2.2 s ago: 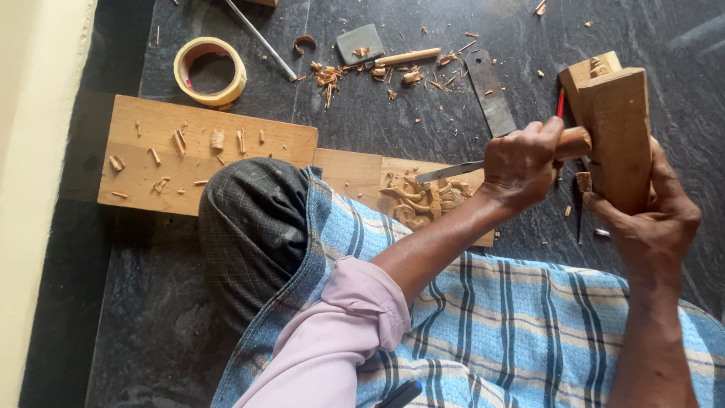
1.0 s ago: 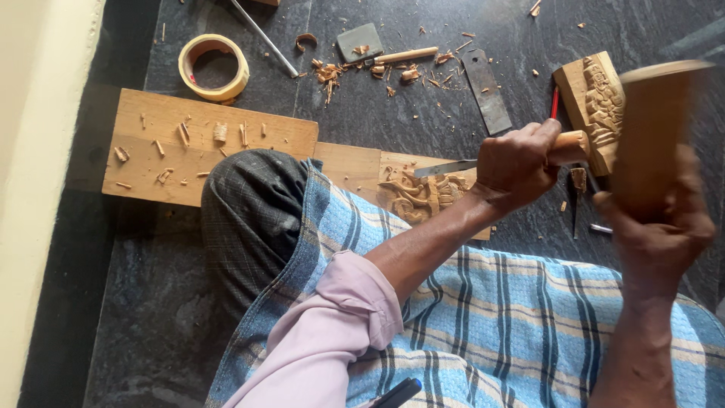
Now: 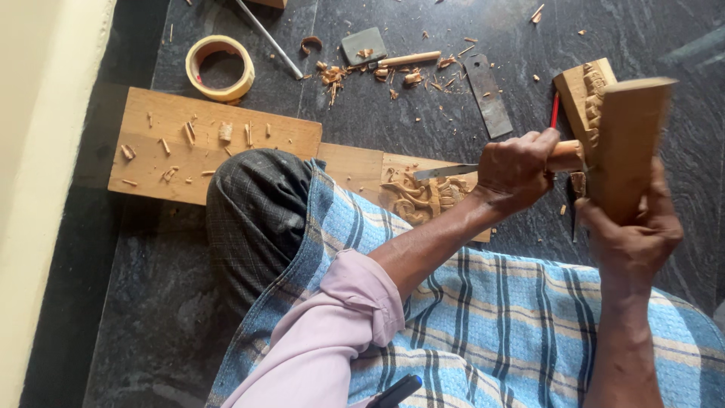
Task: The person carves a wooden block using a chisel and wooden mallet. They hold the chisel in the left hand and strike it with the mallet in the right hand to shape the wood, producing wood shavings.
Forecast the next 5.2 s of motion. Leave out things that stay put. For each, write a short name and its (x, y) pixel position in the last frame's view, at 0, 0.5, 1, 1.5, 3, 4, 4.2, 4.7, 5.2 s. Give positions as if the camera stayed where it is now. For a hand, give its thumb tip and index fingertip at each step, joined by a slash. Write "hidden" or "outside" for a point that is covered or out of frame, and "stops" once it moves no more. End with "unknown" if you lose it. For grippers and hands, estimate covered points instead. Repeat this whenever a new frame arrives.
wood-handled chisel: (501, 164) (502, 165) (499, 174) (495, 175) (489, 174) (500, 180) (500, 177) (503, 170) (502, 169)
wooden block mallet: (626, 153) (633, 153) (690, 172) (633, 183) (597, 188) (670, 186) (673, 183) (670, 179) (633, 173)
left hand: (543, 149)/(548, 145) (567, 152)/(555, 154) (559, 163)/(549, 162) (550, 167)/(542, 168) (548, 166)/(539, 160) (560, 182)/(552, 175) (563, 174)/(554, 170) (552, 168)/(555, 163) (550, 168)/(555, 163)
right hand: (583, 199)/(636, 152) (585, 196)/(632, 162) (626, 214)/(667, 199) (575, 222)/(631, 187) (562, 227)/(618, 186) (602, 220)/(654, 192) (604, 218)/(659, 192) (601, 216)/(667, 187) (579, 214)/(628, 177)

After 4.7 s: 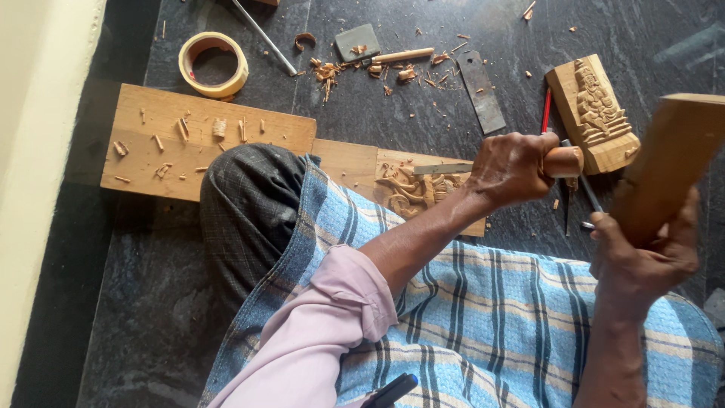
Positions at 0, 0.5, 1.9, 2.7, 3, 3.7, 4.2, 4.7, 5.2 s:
wood-handled chisel: (498, 167) (498, 165) (513, 175) (491, 169) (508, 175) (491, 170) (492, 170) (486, 166) (497, 169)
wooden block mallet: (665, 173) (628, 168) (641, 178) (599, 177) (647, 176) (600, 178) (608, 181) (607, 175) (665, 173)
left hand: (548, 164)/(550, 158) (545, 164)/(551, 159) (562, 186)/(568, 173) (535, 168)/(540, 164) (556, 186)/(567, 170) (538, 170)/(544, 166) (534, 174)/(547, 164) (529, 171)/(538, 160) (559, 163)/(547, 164)
right hand: (596, 212)/(662, 182) (575, 209)/(623, 172) (585, 205)/(636, 176) (570, 218)/(622, 180) (586, 210)/(639, 179) (566, 227)/(615, 183) (575, 220)/(622, 183) (573, 219)/(625, 180) (602, 211)/(655, 188)

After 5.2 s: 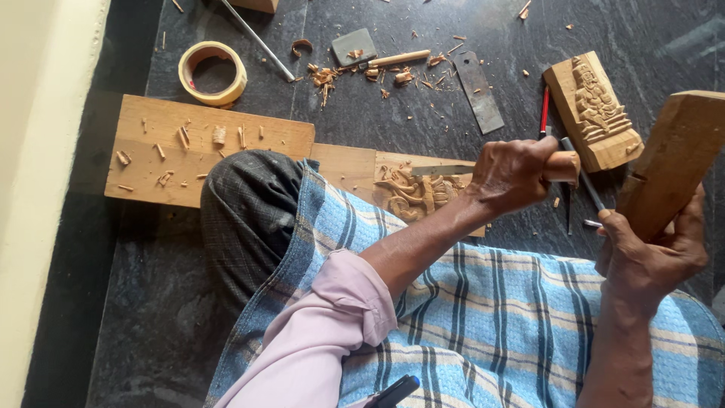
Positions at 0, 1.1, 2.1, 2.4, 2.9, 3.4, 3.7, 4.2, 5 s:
wooden block mallet: (664, 170) (628, 171) (645, 173) (641, 176) (656, 177) (602, 178) (636, 177) (641, 174) (628, 172)
left hand: (558, 162)/(546, 162) (553, 160)/(542, 161) (542, 191)/(563, 172) (538, 186)/(552, 172) (547, 187)/(559, 166) (536, 181)/(546, 169) (547, 187)/(559, 166) (540, 179)/(555, 167) (543, 181)/(557, 167)
right hand: (601, 209)/(654, 185) (574, 207)/(619, 169) (587, 211)/(654, 171) (585, 209)/(644, 175) (590, 215)/(647, 179) (569, 223)/(630, 180) (579, 220)/(638, 179) (583, 216)/(643, 178) (576, 212)/(623, 174)

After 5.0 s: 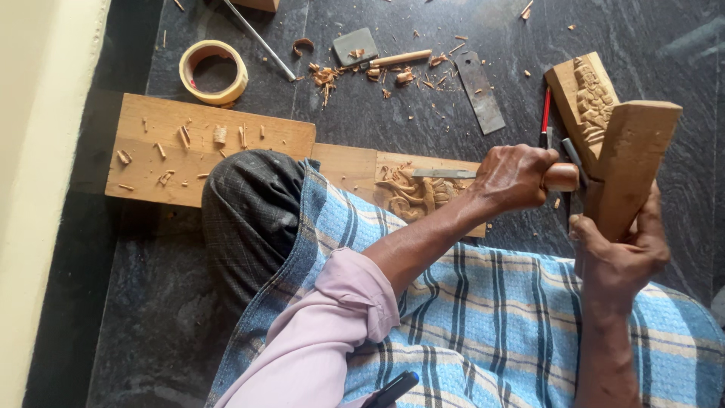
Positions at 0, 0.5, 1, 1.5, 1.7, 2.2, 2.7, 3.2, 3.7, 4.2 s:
wood-handled chisel: (496, 176) (495, 171) (497, 169) (495, 169) (494, 170) (492, 171) (493, 168) (491, 168) (509, 167) (491, 166)
wooden block mallet: (626, 175) (618, 176) (639, 172) (603, 174) (602, 176) (608, 181) (634, 168) (596, 176) (641, 163) (652, 168)
left hand: (542, 183)/(556, 169) (543, 177)/(555, 164) (555, 174)/(558, 157) (542, 172)/(556, 156) (540, 176)/(554, 159) (533, 176)/(549, 162) (534, 168)/(546, 156) (531, 169)/(545, 156) (567, 167)/(580, 161) (538, 170)/(546, 156)
right hand: (575, 214)/(622, 176) (574, 217)/(632, 179) (579, 210)/(651, 179) (564, 215)/(623, 169) (566, 217)/(612, 178) (569, 219)/(622, 178) (575, 214)/(622, 174) (562, 216)/(612, 174) (585, 212)/(645, 179) (593, 209)/(644, 181)

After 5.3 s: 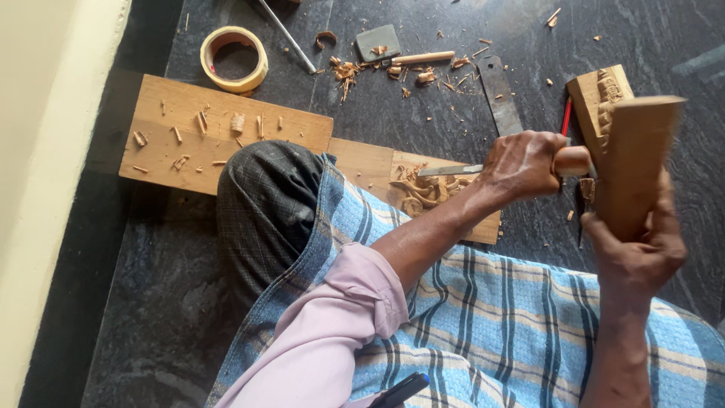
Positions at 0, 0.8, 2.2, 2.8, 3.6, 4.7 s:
wood-handled chisel: (504, 167) (509, 180) (521, 179) (506, 183) (527, 191) (508, 182)
wooden block mallet: (634, 170) (679, 181) (647, 186) (559, 216) (568, 206) (546, 216)
left hand: (546, 171)/(565, 157) (559, 191)/(564, 177) (576, 190)/(584, 177) (556, 197)/(561, 182) (590, 212)/(588, 208) (563, 187)/(560, 182)
right hand: (588, 211)/(645, 172) (612, 220)/(679, 193) (597, 224)/(655, 190) (541, 238)/(564, 213) (543, 236)/(567, 223) outside/(671, 129)

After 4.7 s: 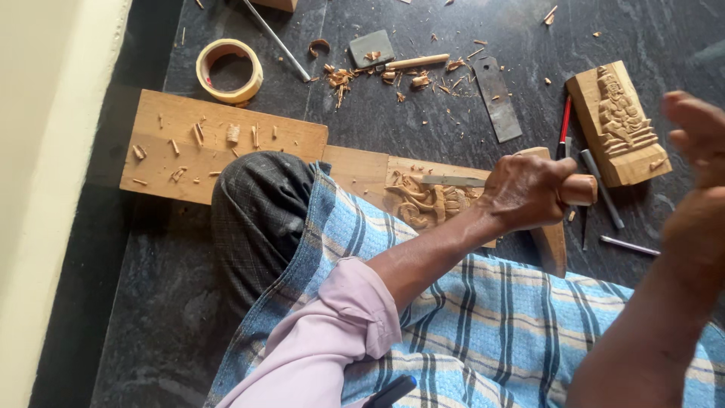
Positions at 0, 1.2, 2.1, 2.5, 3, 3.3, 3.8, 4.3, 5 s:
left hand: (566, 189)/(563, 184) (582, 188)/(579, 186) (573, 195)/(578, 183) (566, 194)/(573, 186) (563, 187)/(560, 184) (556, 189)/(557, 182) (561, 186)/(559, 185) (574, 187)/(571, 182) (555, 179)/(555, 180)
right hand: outside/(671, 129) outside/(619, 146) outside/(607, 149) (720, 163)/(585, 146) (676, 154)/(564, 140) (713, 164)/(586, 136) (683, 148)/(564, 132) outside/(674, 135) (648, 139)/(541, 142)

